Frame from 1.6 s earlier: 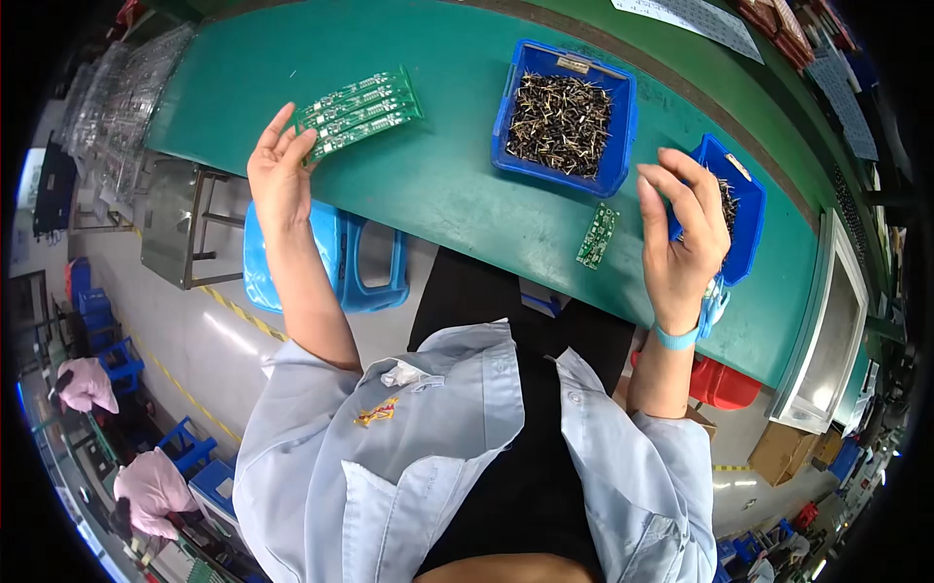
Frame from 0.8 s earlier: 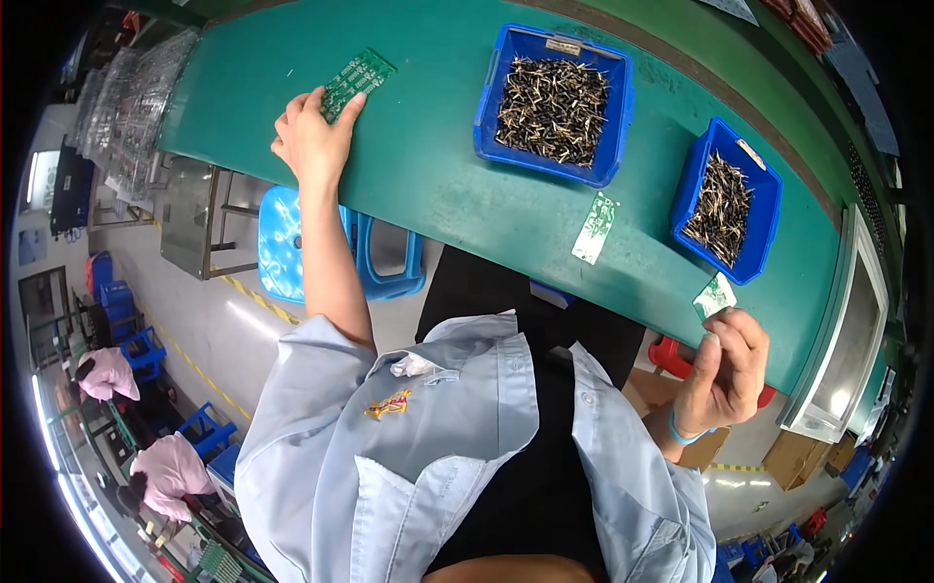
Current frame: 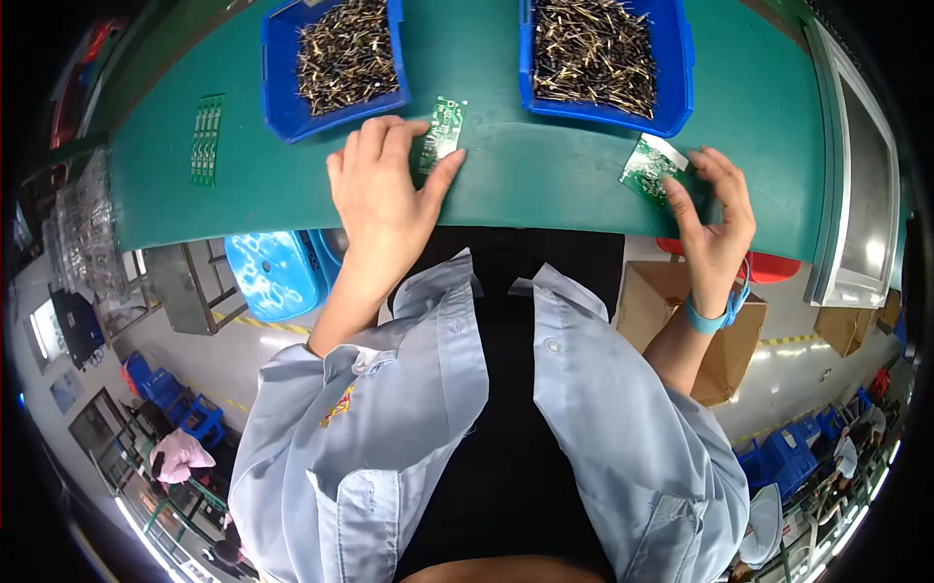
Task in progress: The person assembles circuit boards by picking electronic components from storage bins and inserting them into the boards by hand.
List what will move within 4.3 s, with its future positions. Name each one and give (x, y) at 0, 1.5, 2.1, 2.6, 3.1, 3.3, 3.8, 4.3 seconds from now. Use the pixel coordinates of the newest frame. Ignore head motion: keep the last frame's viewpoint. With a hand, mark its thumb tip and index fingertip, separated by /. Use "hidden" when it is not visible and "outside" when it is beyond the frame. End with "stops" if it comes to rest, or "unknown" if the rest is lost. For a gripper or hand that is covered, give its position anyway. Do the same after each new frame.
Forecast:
narrow green circuit board: (442, 137) (452, 166) (498, 134) (495, 139) (497, 142) (498, 145) (507, 154) (497, 163)
left hand: (444, 156)/(422, 129) (456, 169)/(480, 157) (503, 137)/(513, 122) (502, 144)/(509, 131) (502, 144)/(505, 132) (502, 148)/(505, 135) (510, 160)/(516, 143) (511, 182)/(514, 165)
right hand: (676, 179)/(695, 162) (595, 56)/(597, 40) (614, 62)/(609, 41) (591, 60)/(590, 61) (599, 53)/(603, 55) (605, 54)/(604, 57) unknown

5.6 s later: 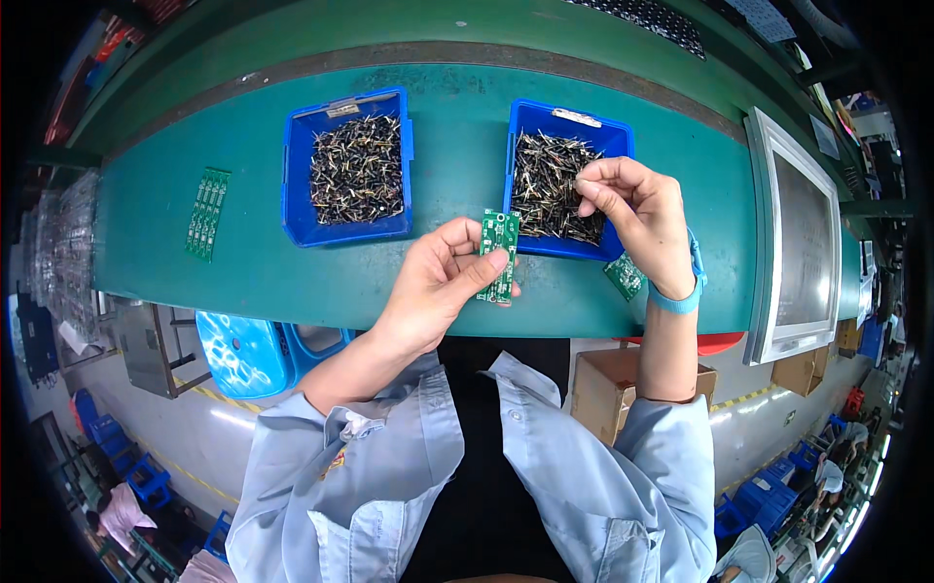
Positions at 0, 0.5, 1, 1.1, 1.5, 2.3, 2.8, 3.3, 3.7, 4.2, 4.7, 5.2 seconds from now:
narrow green circuit board: hidden hidden (497, 254) (501, 252) (498, 251) (492, 248) (453, 256) (349, 276) (307, 276) (302, 265) (305, 260) (302, 254)
small black and gold pin component: hidden hidden (564, 196) (559, 195) (549, 199) (515, 246) (474, 253) (369, 271) (325, 272) (318, 262) (323, 257) (319, 248)
small black and gold pin component: hidden hidden hidden hidden hidden hidden hidden hidden hidden (368, 163) (362, 170) (352, 173)
right hand: (588, 198)/(581, 182) (560, 197)/(555, 193) (572, 206)/(568, 195) (571, 205)/(561, 196) (570, 207)/(555, 194) (530, 254)/(524, 249) (492, 258)/(486, 260) (411, 252)/(403, 246) (374, 166)/(375, 161) (383, 164)/(380, 161) (375, 174)/(371, 168) (366, 175)/(357, 166)

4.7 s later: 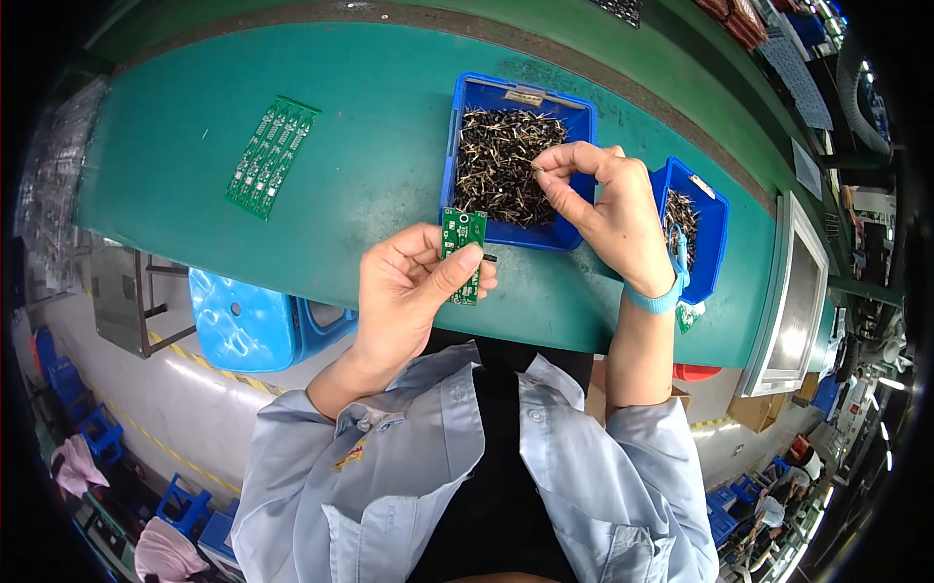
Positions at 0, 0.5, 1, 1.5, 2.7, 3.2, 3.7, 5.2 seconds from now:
narrow green circuit board: (463, 255) (460, 247) (462, 243) (478, 248) (470, 263) (472, 261) hidden (585, 299)
small black and gold pin component: (490, 258) (487, 246) (489, 241) (505, 246) (497, 259) (498, 260) hidden (602, 301)
small black and gold pin component: (534, 171) (529, 173) (534, 180) (509, 230) hidden hidden hidden hidden
left hand: (475, 258)/(474, 254) (473, 247)/(474, 244) (474, 240)/(476, 235) (487, 245)/(488, 242) (482, 263)/(482, 254) (483, 262)/(483, 255) unknown
right hand: (549, 181)/(546, 173) (547, 181)/(538, 167) (551, 191)/(541, 176) (536, 231)/(533, 224) (552, 181)/(555, 174) (537, 143)/(538, 125) (530, 153)/(524, 129) (607, 308)/(605, 305)

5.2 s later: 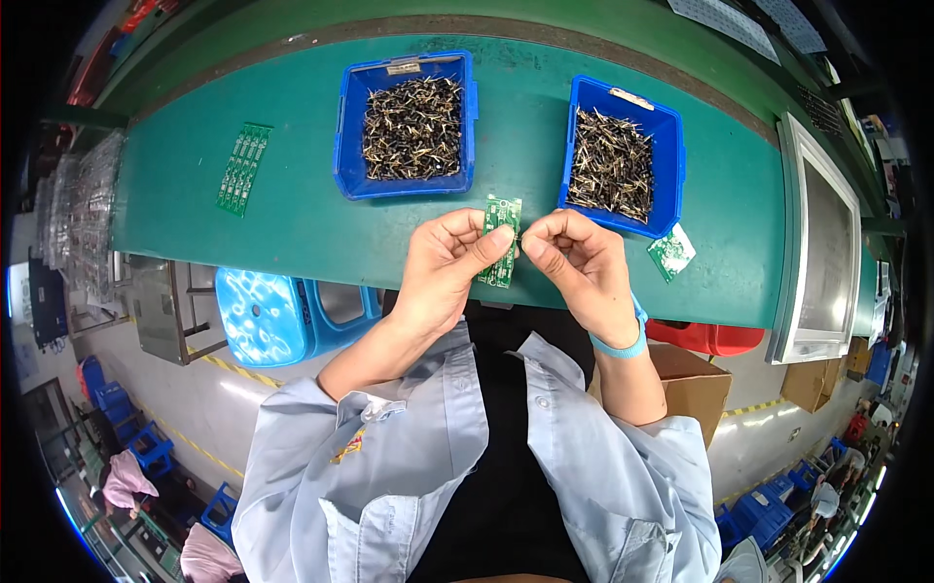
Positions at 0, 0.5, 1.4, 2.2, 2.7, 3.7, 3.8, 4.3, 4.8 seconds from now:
narrow green circuit board: (499, 240) (506, 242) (507, 237) (489, 240) (519, 234) (552, 222) (560, 223) (562, 234) (557, 234)
small black and gold pin component: (521, 240) (527, 241) (534, 223) hidden hidden hidden hidden hidden hidden
small black and gold pin component: hidden hidden hidden hidden (604, 145) (601, 209) (590, 215) (584, 227) (577, 230)
left hand: (506, 240)/(506, 229) (514, 241)/(515, 231) (510, 229)/(523, 227) (492, 227)/(508, 225) (515, 224)/(529, 216) (553, 225)/(556, 195) (559, 227)/(564, 196) (561, 235)/(570, 208) (565, 234)/(569, 210)
right hand: (529, 248)/(526, 245) (534, 247)/(533, 243) (548, 234)/(537, 230) (581, 133)/(584, 122) (612, 164)/(618, 164) (613, 215)/(607, 207) (608, 220)/(602, 214) (594, 237)/(596, 228) (590, 245)/(594, 234)

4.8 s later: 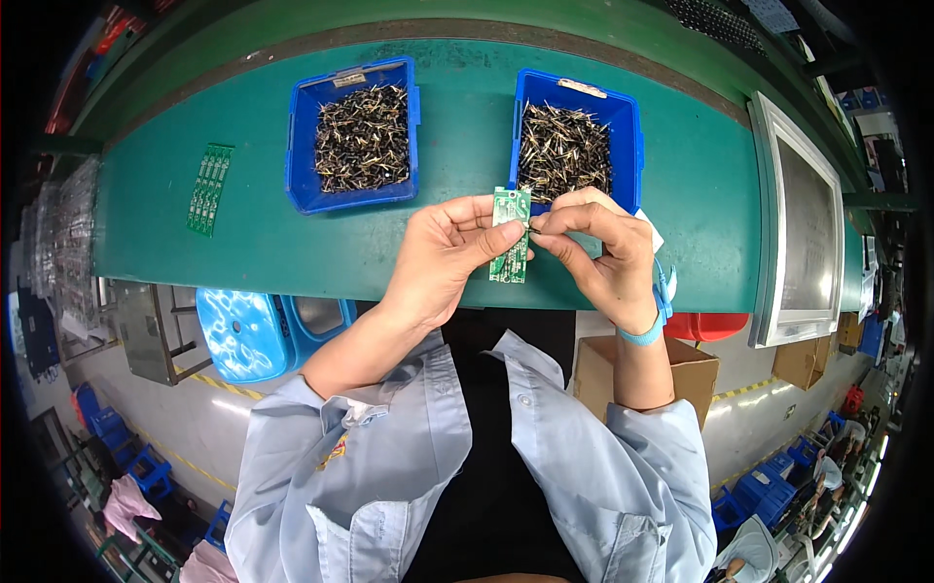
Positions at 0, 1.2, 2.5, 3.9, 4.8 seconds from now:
narrow green circuit board: (509, 235) (506, 242) (501, 253) (478, 230) (477, 236)
small black and gold pin component: (530, 229) (527, 234) (522, 254) (501, 224) (499, 231)
left hand: (517, 234)/(521, 208) (512, 241)/(516, 218) (511, 259)/(521, 228) (482, 225)/(491, 211) (483, 230)/(488, 217)
right hand: (545, 243)/(547, 231) (540, 243)/(537, 235) (525, 260)/(528, 254) (505, 234)/(504, 227) (503, 242)/(502, 233)

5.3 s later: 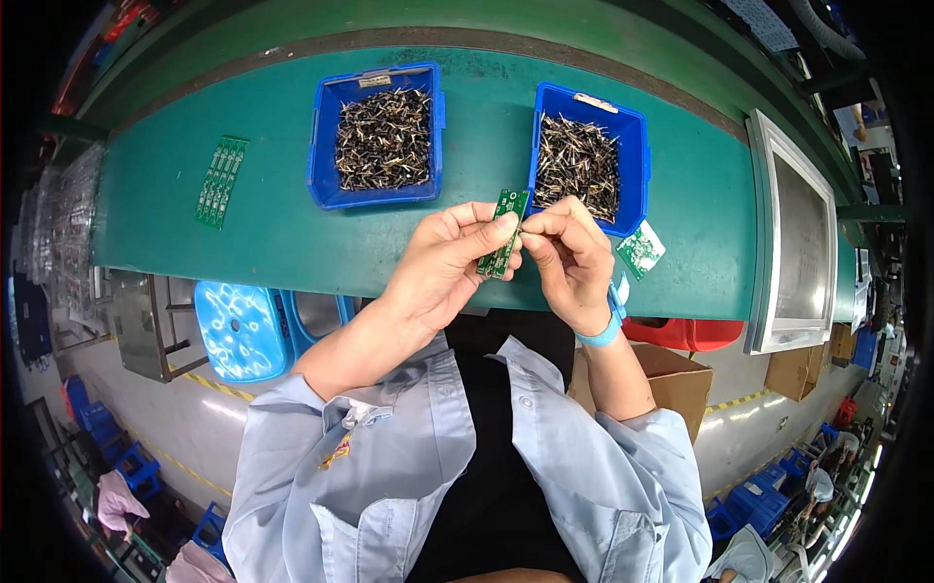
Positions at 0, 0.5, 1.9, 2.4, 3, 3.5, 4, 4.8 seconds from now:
narrow green circuit board: (502, 233) (498, 220) (519, 217) (528, 211) (520, 218) (518, 227) (525, 242) (493, 230)
small black and gold pin component: (521, 230) (537, 208) hidden hidden hidden hidden hidden hidden
small black and gold pin component: hidden hidden (577, 159) (551, 209) (538, 221) (538, 229) (543, 244) (535, 199)
left hand: (506, 226)/(508, 218) (493, 207)/(502, 209) (514, 217)/(511, 208) (527, 209)/(526, 201) (524, 221)/(526, 214) (527, 232)/(529, 217) (532, 245)/(538, 228) (492, 223)/(503, 221)
right hand: (519, 239)/(522, 228) (543, 227)/(535, 222) (585, 162)/(578, 158) (561, 212)/(561, 199) (549, 233)/(549, 221) (546, 239)/(547, 233) (542, 252)/(546, 241) (554, 208)/(540, 202)

